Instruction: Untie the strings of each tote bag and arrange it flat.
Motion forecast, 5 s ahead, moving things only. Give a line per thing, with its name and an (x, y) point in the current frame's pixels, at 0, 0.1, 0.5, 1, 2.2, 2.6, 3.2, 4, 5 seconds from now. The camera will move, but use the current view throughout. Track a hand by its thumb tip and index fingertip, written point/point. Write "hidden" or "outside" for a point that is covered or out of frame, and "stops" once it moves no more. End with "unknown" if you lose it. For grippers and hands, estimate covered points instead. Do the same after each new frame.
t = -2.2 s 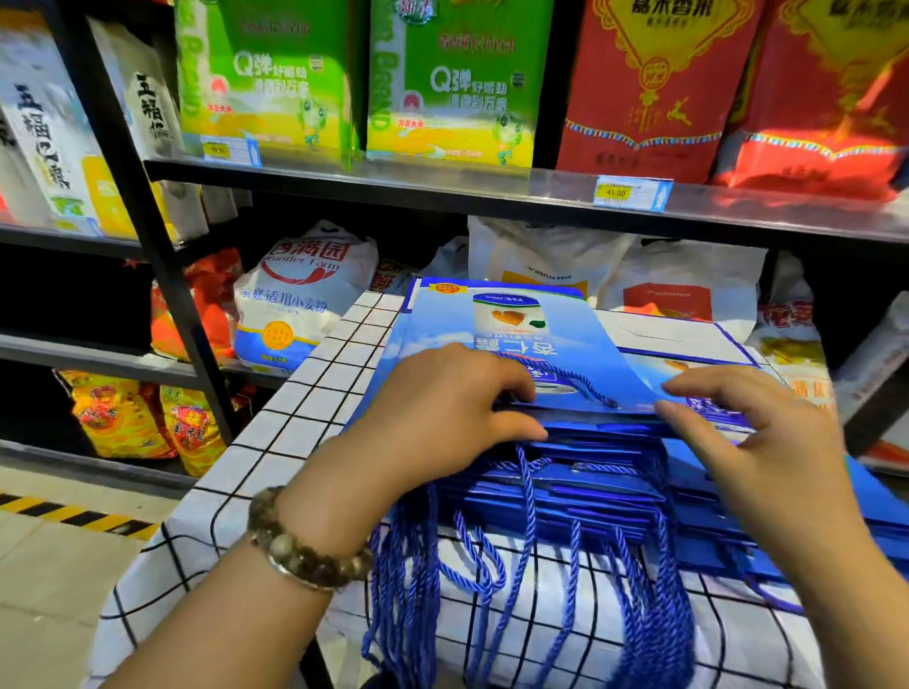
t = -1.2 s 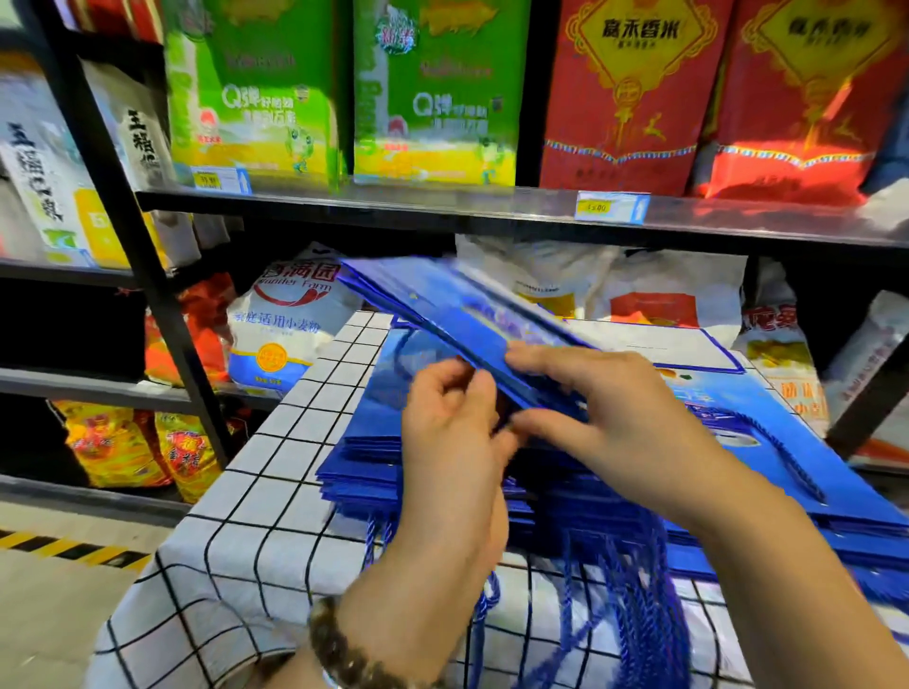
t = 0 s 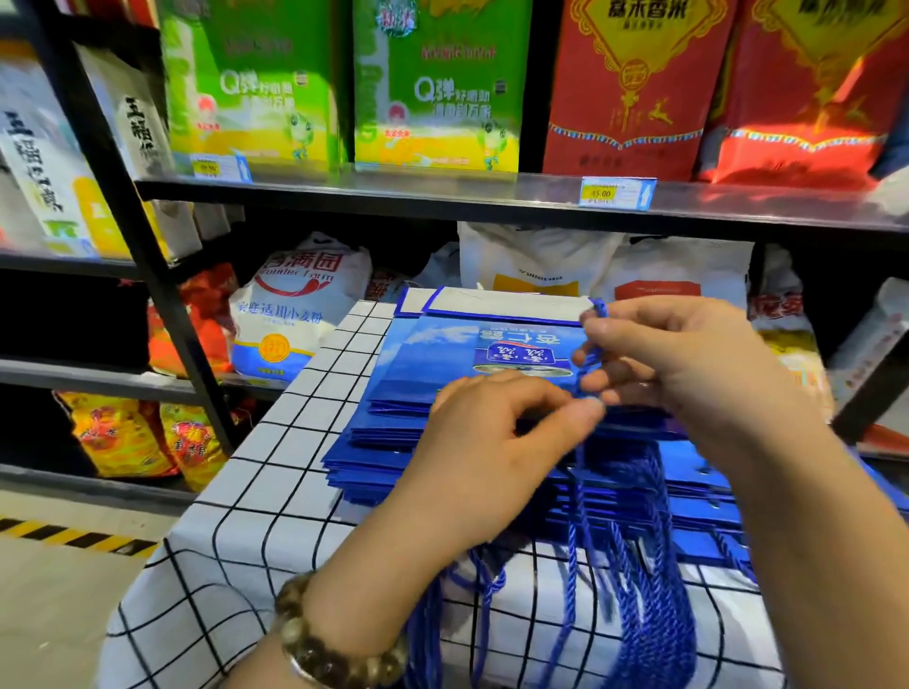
blue paper tote bag with rope handles: (518, 352) (509, 354) (536, 351) (495, 345) (511, 378) (508, 383) (516, 373) (528, 379) (536, 382)
left hand: (600, 406)/(582, 418) (609, 423)/(582, 443) (564, 380)/(538, 352) (473, 265)/(452, 253) (445, 467)/(440, 436) (442, 454)/(439, 443) (397, 420)/(449, 414) (457, 421)/(416, 446) (458, 406)/(447, 398)
right hand: (577, 324)/(581, 330) (558, 320)/(556, 318) (549, 327)/(544, 304) (463, 360)/(493, 382) (459, 413)/(419, 384) (454, 411)/(415, 383) (472, 438)/(423, 407) (461, 420)/(416, 396) (481, 449)/(490, 453)

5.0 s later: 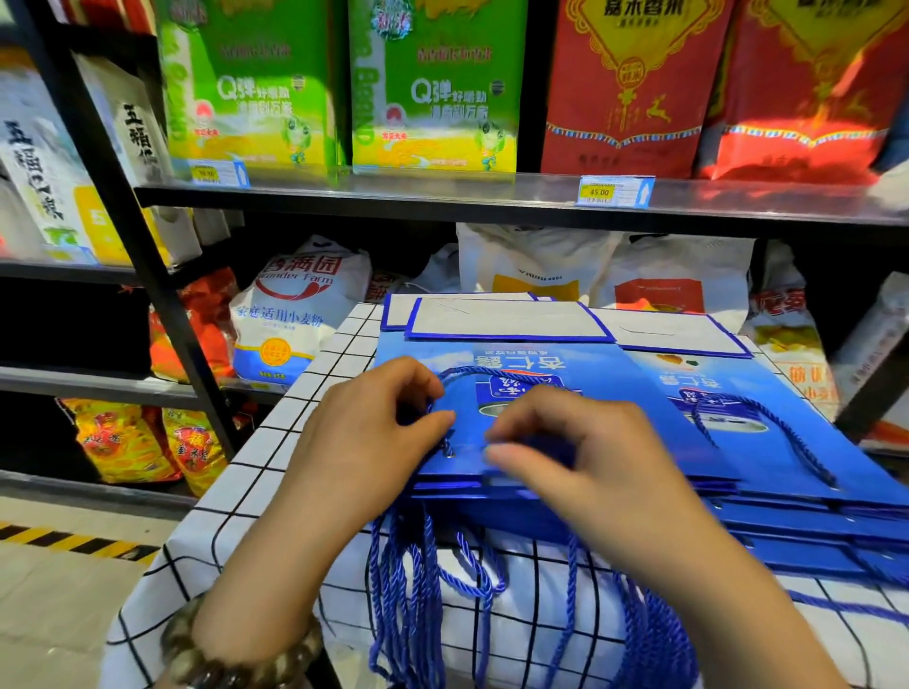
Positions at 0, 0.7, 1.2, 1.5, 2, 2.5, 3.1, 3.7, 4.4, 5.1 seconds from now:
blue paper tote bag with rope handles: (533, 384) (633, 356) (803, 387) (723, 399) (710, 399) (714, 403) stops
left hand: (455, 409)/(444, 401) (519, 374)/(530, 351) (737, 410)/(740, 383) (726, 475)/(737, 428) (758, 616)/(750, 530) (753, 530)/(738, 477) (597, 470)/(604, 457) (724, 468)/(612, 498) (439, 315)/(450, 341) (425, 410)/(420, 413)
right hand: (478, 452)/(487, 457) (745, 337)/(755, 344) outside (830, 423)/(843, 434) (666, 412)/(659, 370) (645, 402)/(642, 367) (672, 445)/(668, 458) (618, 336)/(616, 348) (465, 383)/(456, 382) (423, 405)/(409, 403)

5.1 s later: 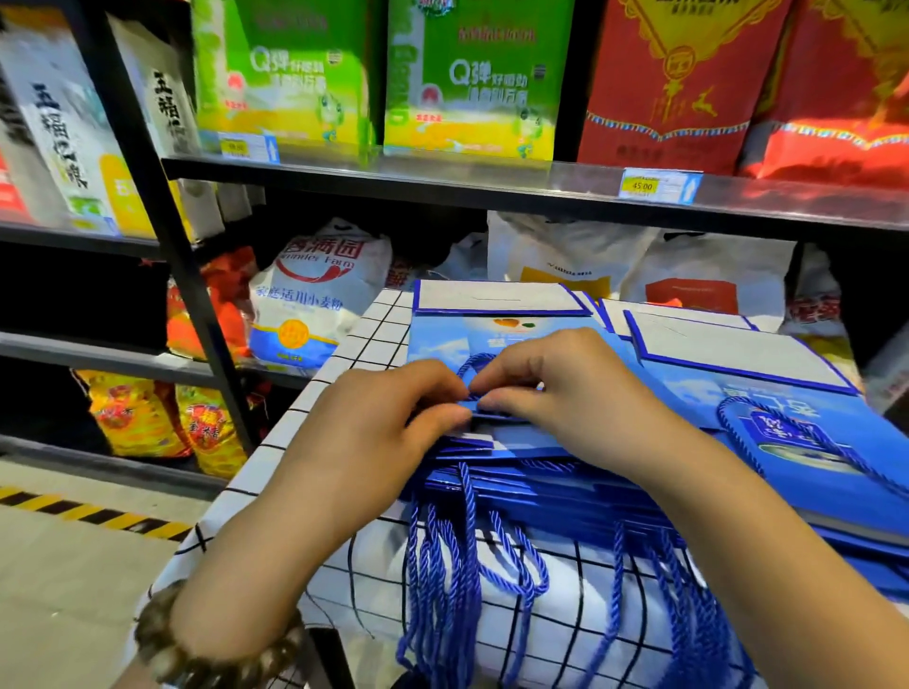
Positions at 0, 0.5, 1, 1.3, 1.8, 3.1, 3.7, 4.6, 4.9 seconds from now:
blue paper tote bag with rope handles: (525, 362) (526, 363) (528, 365) (531, 366) (533, 369) (558, 220) (544, 367) (528, 382) (530, 382)
left hand: (478, 403)/(471, 405) (474, 384)/(465, 395) (470, 400)/(476, 385) (488, 405)/(449, 427) (517, 403)/(497, 393) (687, 401)/(647, 241) (587, 474)/(611, 418) (476, 510)/(474, 435) (500, 516)/(519, 420)
right hand: (472, 397)/(458, 394) (491, 390)/(450, 367) (479, 402)/(446, 371) (500, 407)/(481, 394) (499, 450)/(493, 443) (763, 198)/(735, 211) (691, 434)/(697, 471) (542, 420)/(536, 397) (541, 421)/(539, 393)

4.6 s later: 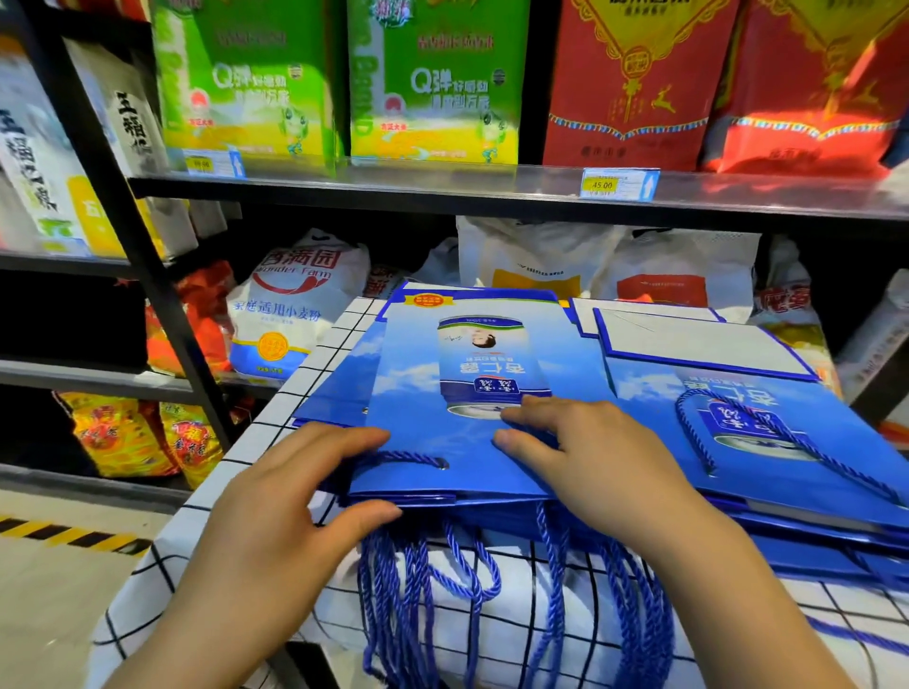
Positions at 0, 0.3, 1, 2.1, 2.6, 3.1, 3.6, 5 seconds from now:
blue paper tote bag with rope handles: (490, 384) (490, 384) (501, 373) (506, 379) (498, 374) (488, 372) (483, 364) (499, 374)
left hand: (410, 515)/(412, 440) (416, 520)/(433, 424) (527, 387)/(517, 394) (542, 296)/(556, 323) (601, 466)/(587, 420) (566, 430)/(582, 406) (575, 456)/(530, 467) (547, 408)/(538, 408)
right hand: (487, 422)/(488, 399) (487, 423)/(491, 395) (570, 356)/(564, 388) (576, 396)/(574, 400) (591, 421)/(602, 436) (587, 419)/(573, 443) (570, 421)/(560, 446) (570, 472)/(563, 464)

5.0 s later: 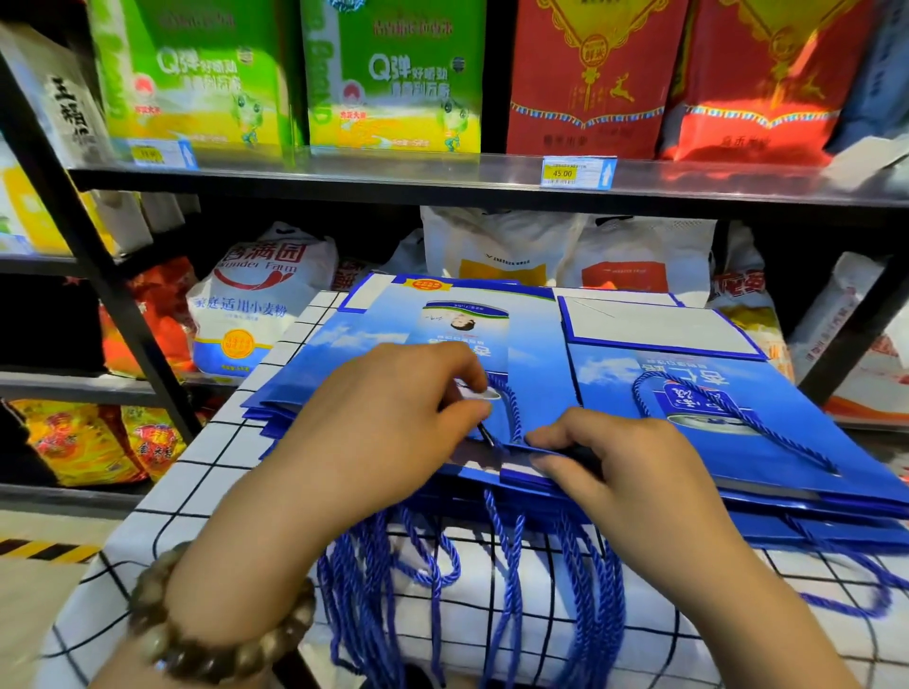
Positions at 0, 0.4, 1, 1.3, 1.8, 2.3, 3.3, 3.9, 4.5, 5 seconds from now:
blue paper tote bag with rope handles: (454, 362) (453, 363) (468, 364) (469, 364) (626, 322) (723, 386) (665, 383) (657, 376) stops
blue paper tote bag with rope handles: (290, 373) (290, 373) (290, 373) (290, 373) (290, 373) (290, 373) (290, 373) (290, 373) (290, 373) (410, 349)
left hand: (498, 394)/(490, 395) (559, 433)/(564, 404) (378, 334)/(348, 354) (364, 374)/(315, 417) (515, 350)/(474, 368) (651, 418)/(612, 421) (767, 492)/(707, 418) (771, 494)/(701, 416) (608, 503)/(598, 457) (479, 412)/(451, 442)
right hand: (523, 456)/(518, 448) (527, 469)/(544, 432) (599, 379)/(622, 422) (563, 401)/(619, 434) (762, 373)/(805, 405) (863, 436)/outside (671, 404)/(666, 373) (617, 369)/(627, 338) (548, 377)/(501, 362) (454, 383)/(462, 394)

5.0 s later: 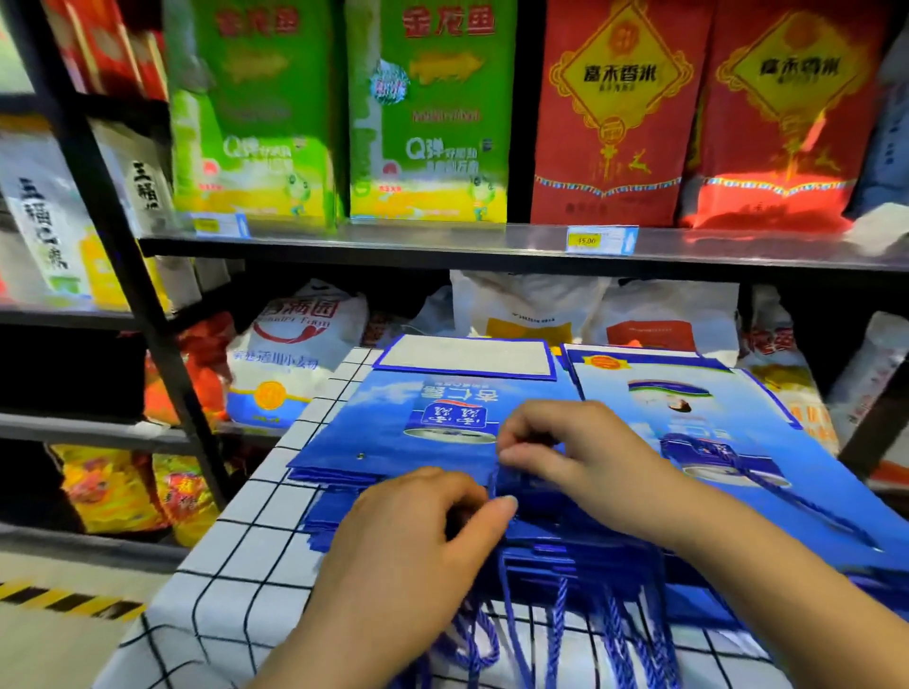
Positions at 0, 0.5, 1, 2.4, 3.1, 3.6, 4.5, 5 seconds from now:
blue paper tote bag with rope handles: (452, 419) (470, 410) (473, 422) (481, 441) (482, 434) (483, 420) (505, 427) (503, 427)
left hand: (522, 487)/(491, 514) (455, 350)/(452, 379) (445, 412)/(425, 464) (421, 419)/(426, 473) (421, 502)/(422, 474) (418, 458)/(428, 459) (411, 451)/(400, 453) (398, 475)/(377, 509)
right hand: (492, 452)/(502, 465) (422, 464)/(483, 493) (440, 364)/(442, 383) (425, 434)/(419, 448) (428, 463)/(431, 478) (414, 456)/(404, 473) (422, 471)/(419, 481) (405, 480)/(408, 484)

